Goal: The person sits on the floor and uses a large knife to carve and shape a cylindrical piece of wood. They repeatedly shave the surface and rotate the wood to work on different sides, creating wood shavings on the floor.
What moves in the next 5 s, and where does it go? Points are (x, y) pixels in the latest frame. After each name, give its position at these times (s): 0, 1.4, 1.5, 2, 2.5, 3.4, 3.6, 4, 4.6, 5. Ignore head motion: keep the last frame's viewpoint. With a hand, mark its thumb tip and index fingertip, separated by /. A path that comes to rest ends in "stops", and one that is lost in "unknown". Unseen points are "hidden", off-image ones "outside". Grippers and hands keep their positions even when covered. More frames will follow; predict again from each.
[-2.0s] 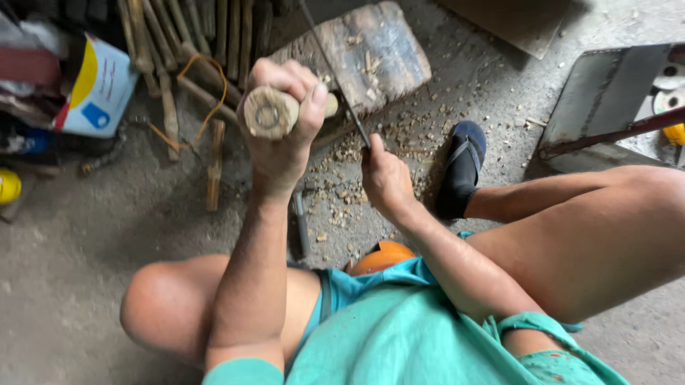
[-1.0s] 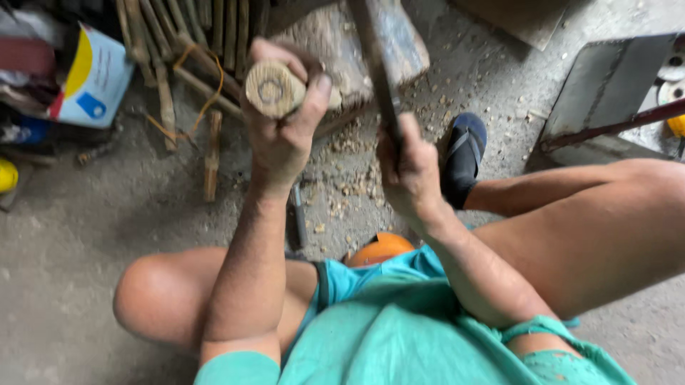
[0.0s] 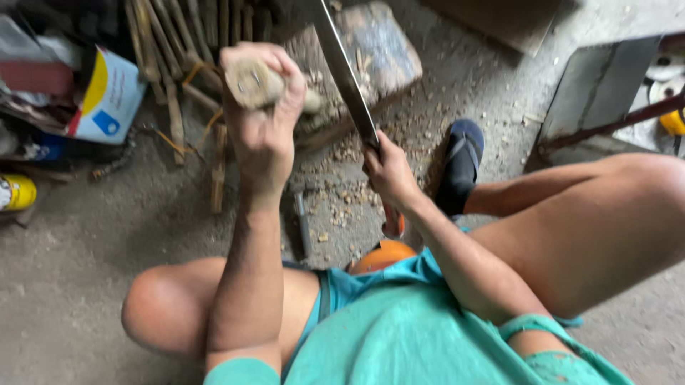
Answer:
pale cylindrical wooden handle: (273, 90) (281, 114) (284, 107) (292, 114) (284, 113) (308, 158) (311, 158) (293, 116) (283, 52) (302, 71)
large knife with orange-brown handle: (360, 113) (358, 116) (362, 109) (373, 94) (371, 103) (355, 125) (359, 111) (376, 106) (373, 106) (362, 106)
left hand: (296, 69)/(281, 70) (323, 79)/(304, 94) (330, 77)/(308, 93) (325, 107)/(305, 117) (310, 111)/(287, 111) (345, 155)/(335, 133) (335, 141)/(342, 102) (280, 117)/(284, 93) (300, 74)/(269, 88) (323, 97)/(312, 72)
right hand: (364, 151)/(365, 153) (368, 151)/(368, 149) (370, 147)/(368, 144) (377, 135)/(379, 134) (375, 135)/(375, 135) (369, 161)/(371, 154) (371, 150)/(370, 147) (374, 142)/(374, 146) (379, 147)/(374, 146) (370, 139)/(373, 143)

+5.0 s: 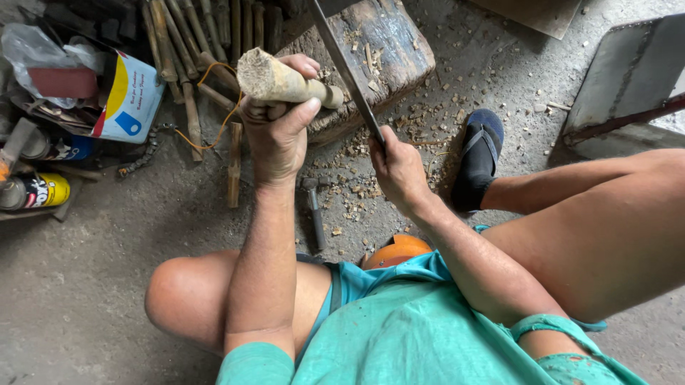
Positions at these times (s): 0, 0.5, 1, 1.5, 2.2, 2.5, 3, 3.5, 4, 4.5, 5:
pale cylindrical wooden handle: (291, 86) (280, 87) (287, 105) (275, 103) (269, 99) (271, 97) (271, 109) (277, 106) (268, 95) (258, 102) (272, 95)
large knife with orange-brown handle: (364, 110) (359, 110) (365, 113) (355, 116) (362, 115) (352, 119) (351, 127) (386, 104) (379, 99) (354, 124) (355, 109)
left hand: (315, 110)/(301, 86) (284, 78)/(254, 56) (297, 89)/(278, 92) (285, 87)/(262, 92) (287, 77)/(265, 83) (287, 78)/(265, 78) (290, 82)/(271, 88) (293, 74)/(272, 89) (286, 67)/(264, 82) (264, 74)/(249, 78) (283, 64)/(271, 79)
right hand: (373, 144)/(376, 147) (372, 144)/(376, 148) (373, 145)/(375, 143) (364, 145)/(373, 146) (372, 155)/(367, 155) (369, 141)/(367, 151) (363, 160)/(362, 158) (382, 146)/(377, 140) (377, 144)/(373, 146) (370, 161)/(375, 156) (363, 137)/(369, 135)

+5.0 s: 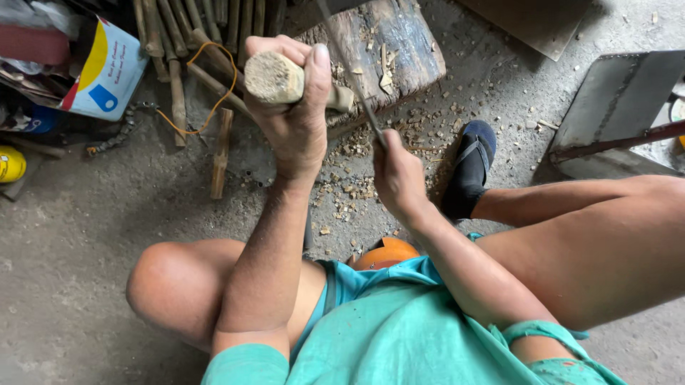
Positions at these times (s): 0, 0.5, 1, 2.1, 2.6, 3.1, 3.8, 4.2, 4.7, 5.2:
large knife with orange-brown handle: (367, 111) (364, 109) (363, 121) (389, 111) (385, 112) (376, 123) (375, 112) (366, 113) (367, 123) (372, 127)
left hand: (320, 58)/(304, 72) (320, 55)/(302, 66) (322, 62)/(301, 72) (312, 57)/(304, 71) (318, 62)/(307, 78) (321, 81)/(279, 69) (333, 65)/(317, 78) (332, 66)/(318, 76) (319, 62)/(302, 74) (325, 83)/(307, 86)
right hand: (373, 140)/(379, 138) (374, 142)/(377, 141) (373, 152)/(373, 153) (393, 150)/(394, 148) (394, 135)/(384, 148) (378, 153)/(379, 157) (373, 144)/(375, 143) (374, 151)/(374, 154) (377, 152)/(375, 151) (381, 155)/(378, 156)

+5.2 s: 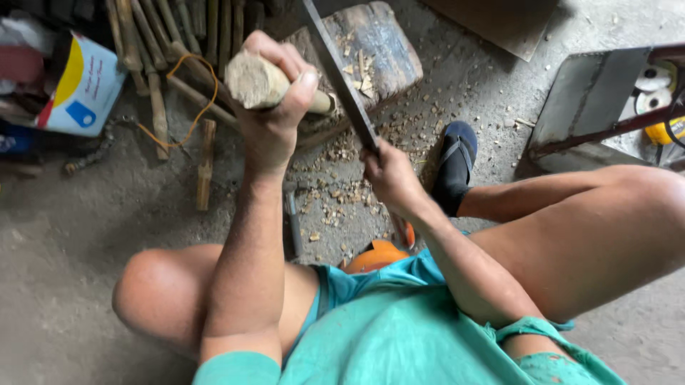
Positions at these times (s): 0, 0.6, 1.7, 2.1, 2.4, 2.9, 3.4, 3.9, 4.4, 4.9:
pale cylindrical wooden handle: (287, 92) (292, 82) (287, 110) (292, 76) (296, 74) (288, 71) (288, 69) (287, 69) (286, 75) (285, 81)
large knife with orange-brown handle: (360, 120) (375, 108) (344, 138) (355, 118) (372, 97) (360, 106) (380, 92) (387, 90) (372, 100) (377, 101)
left hand: (312, 74)/(293, 77) (316, 75)/(297, 73) (305, 73)/(289, 82) (319, 70)/(289, 48) (319, 64)/(299, 62) (314, 54)/(292, 51) (310, 61)/(293, 52) (307, 53)/(297, 59) (310, 53)/(296, 63) (311, 47)/(294, 60)
right hand: (370, 147)/(366, 149) (377, 145)/(377, 144) (352, 175)/(350, 176) (365, 155)/(362, 161) (378, 139)/(371, 137) (370, 148)/(369, 143) (379, 133)/(376, 135) (381, 130)/(377, 132) (378, 127)/(369, 143) (384, 128)/(372, 140)

